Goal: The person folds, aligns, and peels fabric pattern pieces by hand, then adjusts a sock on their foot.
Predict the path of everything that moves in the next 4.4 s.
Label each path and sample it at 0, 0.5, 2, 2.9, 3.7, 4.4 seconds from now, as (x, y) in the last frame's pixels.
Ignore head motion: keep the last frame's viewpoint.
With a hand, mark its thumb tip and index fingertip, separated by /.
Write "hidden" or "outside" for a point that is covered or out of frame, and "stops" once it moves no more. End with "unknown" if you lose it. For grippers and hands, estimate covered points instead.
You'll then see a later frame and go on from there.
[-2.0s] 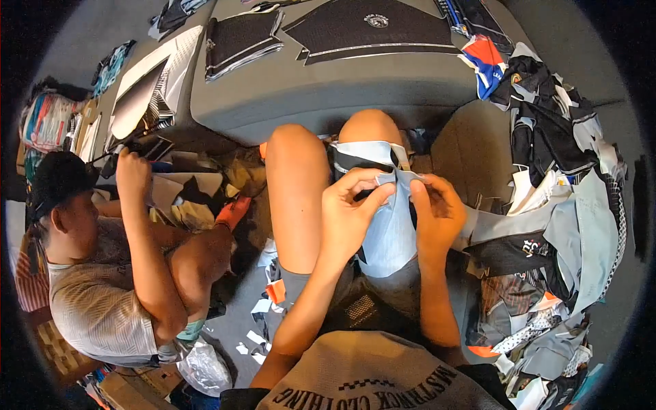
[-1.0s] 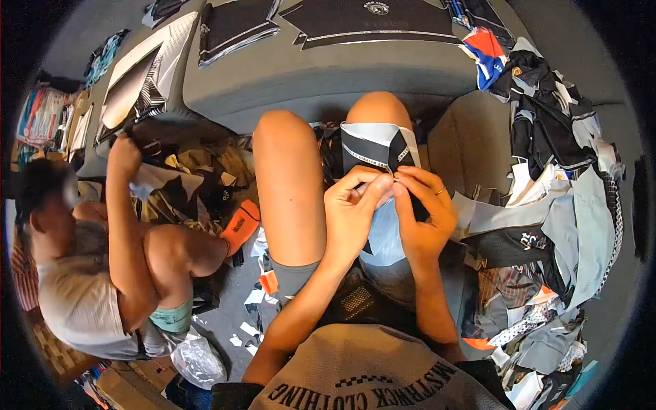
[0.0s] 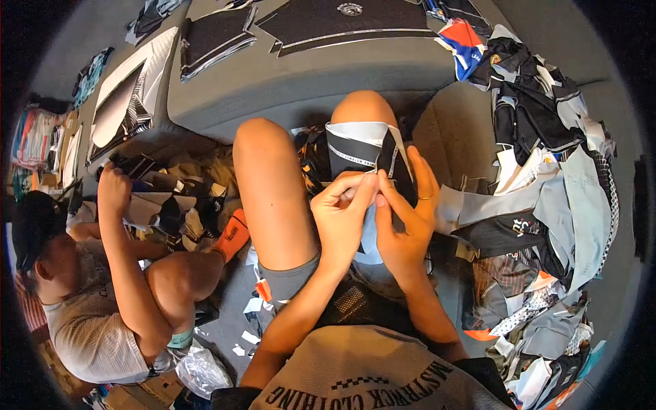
black fabric sleeve panel with pale blue reverse: (369, 179) (376, 187) (367, 182) (373, 192) (380, 147) (264, 66)
left hand: (372, 183)/(376, 180) (362, 177)/(368, 176) (378, 182)/(380, 177) (366, 163)/(387, 158) (277, 144)/(279, 131) (130, 90)/(134, 86)
right hand: (389, 192)/(391, 166) (416, 148)/(404, 147) unknown

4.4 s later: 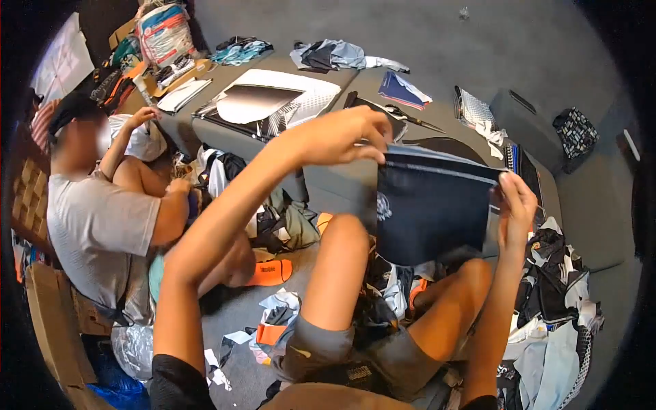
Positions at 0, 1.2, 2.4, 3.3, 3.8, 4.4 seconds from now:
black fabric sleeve panel with pale blue reverse: (433, 203) (375, 112) (370, 122) stops
left hand: (381, 158)/(378, 154) (341, 114)/(340, 113) (337, 119)/(346, 113) (359, 122)/(361, 110) (355, 126)/(356, 114) (411, 162)/(420, 151)
right hand: (505, 179)/(501, 170) (402, 122)/(402, 122) (395, 146)/(393, 140) (389, 151)/(388, 140) (384, 153)/(384, 146) (465, 188)/(465, 176)

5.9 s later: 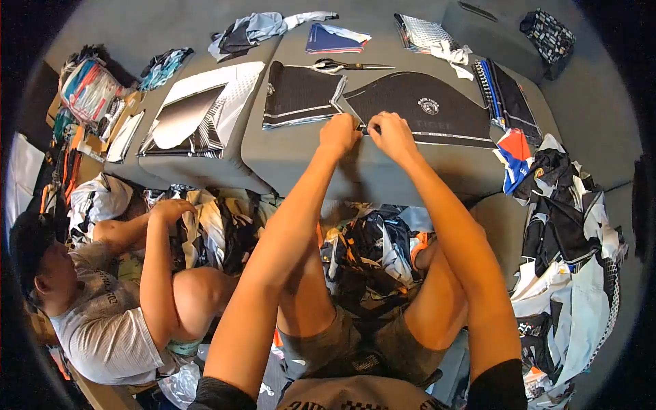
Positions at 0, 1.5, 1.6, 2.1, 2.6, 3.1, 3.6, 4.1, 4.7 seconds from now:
black fabric sleeve panel with pale blue Philippines flag side: (420, 108) (432, 106) (432, 107) (423, 108) (423, 108) (423, 108) (423, 108) (432, 108) (382, 129)
left hand: (353, 133)/(349, 133) (358, 131)/(354, 133) (363, 130)/(359, 131) (370, 128)/(369, 120) (372, 123)/(374, 117) (372, 116)/(375, 115) (375, 113)/(378, 114) (385, 102)/(384, 101) (196, 60)/(197, 51)
right hand: (374, 131)/(373, 127) (397, 100)/(391, 98) (395, 101)/(388, 99) (379, 128)/(374, 113) (381, 126)/(376, 108) (382, 121)/(379, 104) (382, 117)/(381, 103) (399, 122)/(394, 110) (518, 196)/(515, 176)

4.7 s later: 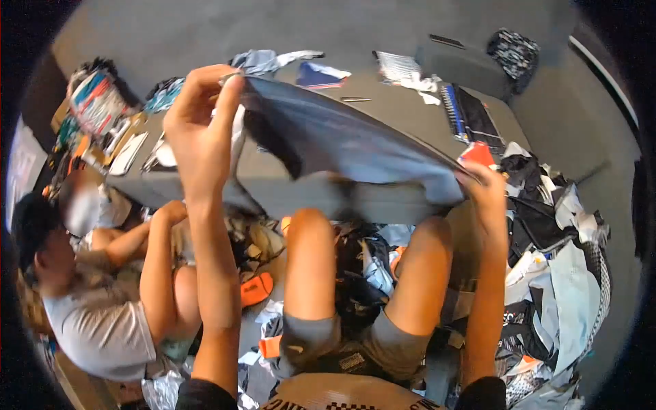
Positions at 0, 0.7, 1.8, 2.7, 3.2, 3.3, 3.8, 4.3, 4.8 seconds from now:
black fabric sleeve panel with pale blue Philippines flag side: (343, 138) (355, 278) (352, 278) (327, 275) (363, 264) (368, 268) (383, 268) stops
left hand: (240, 84)/(239, 80) (270, 235)/(270, 236) (252, 235)/(255, 236) (161, 249)/(164, 252) (286, 216)/(288, 217) (328, 227)/(330, 228) (391, 251)/(394, 249) stops
right hand: (459, 179)/(456, 165) (425, 263)/(419, 257) (432, 252)/(427, 249) (518, 227)/(510, 231) (459, 225)/(451, 226) (447, 227)/(441, 227) (401, 255)/(403, 250) stops

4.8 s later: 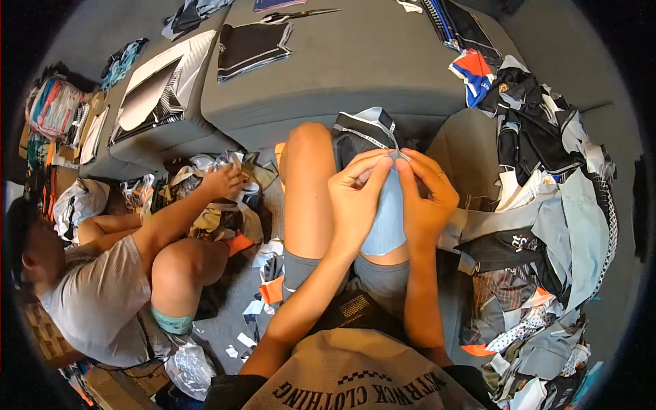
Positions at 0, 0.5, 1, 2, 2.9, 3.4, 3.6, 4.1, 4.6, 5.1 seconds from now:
black fabric sleeve panel with pale blue Philippines flag side: (377, 181) (374, 181) (385, 179) (393, 182) (388, 184) (378, 172) (381, 171) (358, 135) outside (240, 18)
left hand: (388, 165)/(392, 158) (386, 166)/(395, 159) (391, 176)/(405, 165) (403, 163)/(407, 152) (408, 173)/(408, 157) (317, 107)/(346, 109) (322, 111)/(348, 114) (312, 105)/(309, 98) outside (208, 45)/(207, 45)
right hand: (400, 169)/(404, 159) (396, 171)/(401, 159) (402, 176)/(404, 163) (410, 172)/(406, 166) (418, 180)/(417, 172) (428, 175)/(427, 168) (442, 176)/(440, 171) (491, 116)/(484, 114) outside (278, 18)/(278, 18)

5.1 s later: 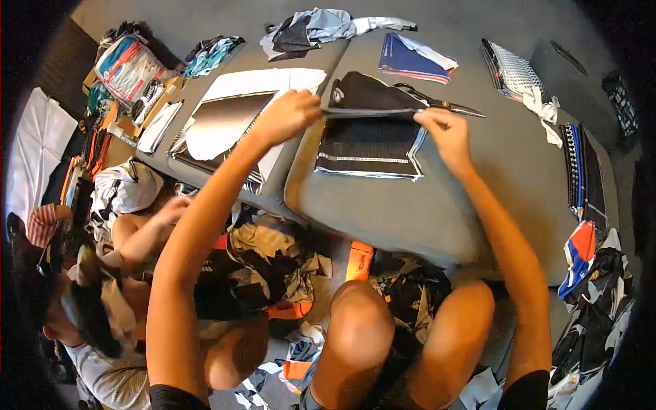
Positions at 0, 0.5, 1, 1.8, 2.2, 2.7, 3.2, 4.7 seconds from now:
black fabric sleeve panel with pale blue Philippines flag side: (373, 100) (374, 120) (373, 129) (376, 130) (375, 128) (366, 124) stops
large tailor's scissors: (439, 104) (439, 104) (439, 104) (439, 104) (439, 104) (435, 103) (451, 103) (389, 131)
left hand: (315, 114)/(312, 113) (319, 145)/(315, 142) (320, 167)/(316, 162) (336, 99)/(327, 98) (331, 97)/(323, 95) (416, 148)/(422, 148) (363, 270)/(385, 286) (333, 336)/(348, 337)
right hand: (423, 116)/(421, 113) (420, 154)/(418, 148) (425, 171)/(421, 164) (445, 167)/(438, 158) (444, 169)/(435, 161) (447, 108)/(443, 96) (462, 113)/(466, 110) (514, 186)/(518, 171)

